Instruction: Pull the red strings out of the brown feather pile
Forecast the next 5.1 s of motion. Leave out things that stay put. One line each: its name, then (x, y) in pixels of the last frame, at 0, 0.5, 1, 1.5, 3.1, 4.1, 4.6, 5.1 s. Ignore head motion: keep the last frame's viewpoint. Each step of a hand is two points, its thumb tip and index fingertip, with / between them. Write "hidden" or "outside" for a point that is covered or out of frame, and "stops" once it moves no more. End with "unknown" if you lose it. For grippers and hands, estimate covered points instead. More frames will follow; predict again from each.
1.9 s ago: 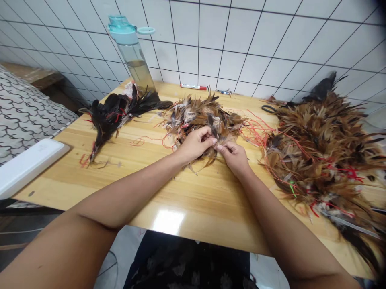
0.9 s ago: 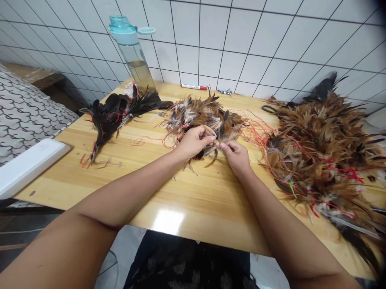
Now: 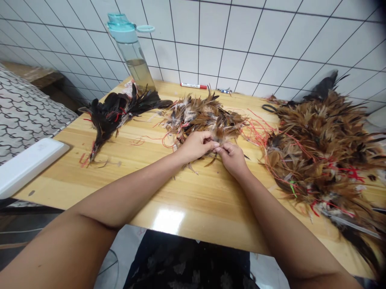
small bunch of brown feathers: (222, 133) (221, 133) (221, 133) hidden (232, 126) (235, 125) (236, 125) (230, 127)
left hand: (219, 145)/(213, 148) (218, 146)/(213, 147) (219, 145)/(216, 146) (216, 150)/(219, 152) (211, 139)/(219, 136) (215, 150)/(215, 151) (213, 150)/(214, 152) (218, 140)/(213, 138)

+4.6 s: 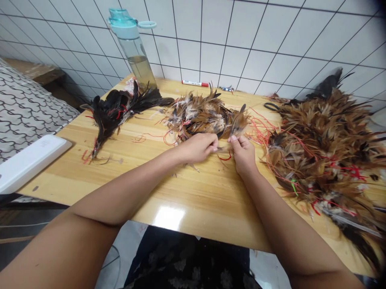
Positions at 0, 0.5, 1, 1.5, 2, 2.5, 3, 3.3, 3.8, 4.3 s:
small bunch of brown feathers: (238, 123) (231, 125) (224, 128) (222, 129) stops
left hand: (214, 148)/(215, 150) (220, 138)/(215, 136) (219, 140)/(216, 138) (225, 144)/(218, 144) (224, 138)/(216, 143) (224, 138)/(217, 143) (225, 140)/(218, 144) (225, 137)/(215, 141) (224, 144)/(216, 146) (223, 148)/(219, 147)
right hand: (231, 135)/(228, 142) (224, 139)/(222, 145) (218, 144)/(221, 151) (218, 146)/(217, 152) (215, 147)/(214, 151) (215, 147)/(215, 150) (216, 145)/(216, 151) (219, 143)/(217, 147) (217, 145)/(218, 149) (216, 147)/(217, 152)

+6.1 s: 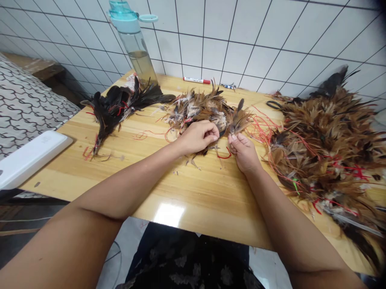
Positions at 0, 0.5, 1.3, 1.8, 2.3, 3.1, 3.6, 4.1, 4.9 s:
small bunch of brown feathers: (238, 120) (237, 120) (235, 121) (227, 127) (235, 122) (237, 121) (229, 126) (228, 127) (223, 129)
left hand: (216, 138)/(217, 138) (216, 145)/(216, 148) (217, 140)/(219, 139) (217, 138)/(218, 141) (216, 130)/(219, 129) (217, 136)/(218, 138) (223, 139)/(220, 138) (221, 139)/(220, 139) (227, 144)/(221, 145)
right hand: (230, 135)/(230, 143) (231, 134)/(230, 142) (231, 136)/(229, 144) (224, 142)/(220, 148) (230, 137)/(227, 143) (232, 135)/(230, 142) (225, 140)/(222, 145) (222, 142)/(220, 148) (220, 146)/(218, 153)

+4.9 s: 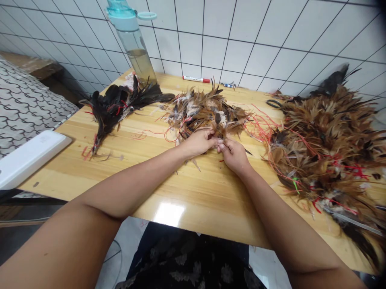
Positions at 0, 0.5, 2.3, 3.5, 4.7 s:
small bunch of brown feathers: (223, 128) (222, 129) (238, 120) (235, 121) (229, 126)
left hand: (227, 143)/(221, 144) (224, 144)/(219, 143) (217, 141)/(221, 141) stops
right hand: (220, 145)/(218, 152) (216, 146)/(216, 151) (233, 133)/(231, 143) (232, 136)/(228, 143) (226, 139)/(223, 146)

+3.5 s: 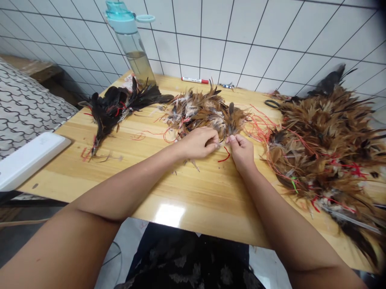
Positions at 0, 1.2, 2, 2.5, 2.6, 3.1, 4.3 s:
small bunch of brown feathers: (233, 121) (227, 126) (233, 122) (235, 122) (234, 121) (228, 124) (225, 128)
left hand: (215, 145)/(215, 146) (215, 142)/(215, 145) (210, 132)/(216, 131) (212, 141)/(214, 145) (213, 137)/(215, 140) (219, 136)/(218, 136) (220, 140)/(218, 136)
right hand: (230, 136)/(227, 143) (224, 140)/(222, 146) (227, 136)/(225, 142) (228, 135)/(227, 142) (228, 135)/(226, 142) (222, 140)/(220, 145) (220, 142)/(220, 149)

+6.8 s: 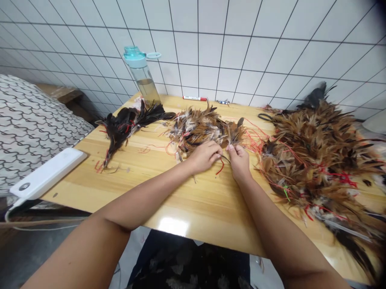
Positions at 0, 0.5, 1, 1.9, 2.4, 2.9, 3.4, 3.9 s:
small bunch of brown feathers: (235, 133) (226, 138) (221, 139) (218, 142) (220, 142) (227, 135) stops
left hand: (220, 154)/(221, 157) (218, 147)/(212, 147) (216, 150)/(214, 148) (220, 153)/(215, 152) (220, 153)/(217, 151) (200, 139)/(202, 138) (202, 150)/(204, 152) (202, 155)/(214, 156)
right hand: (229, 145)/(227, 150) (221, 150)/(219, 155) (217, 153)/(220, 160) (215, 155)/(213, 161) (218, 154)/(217, 160) (223, 148)/(223, 155) stops

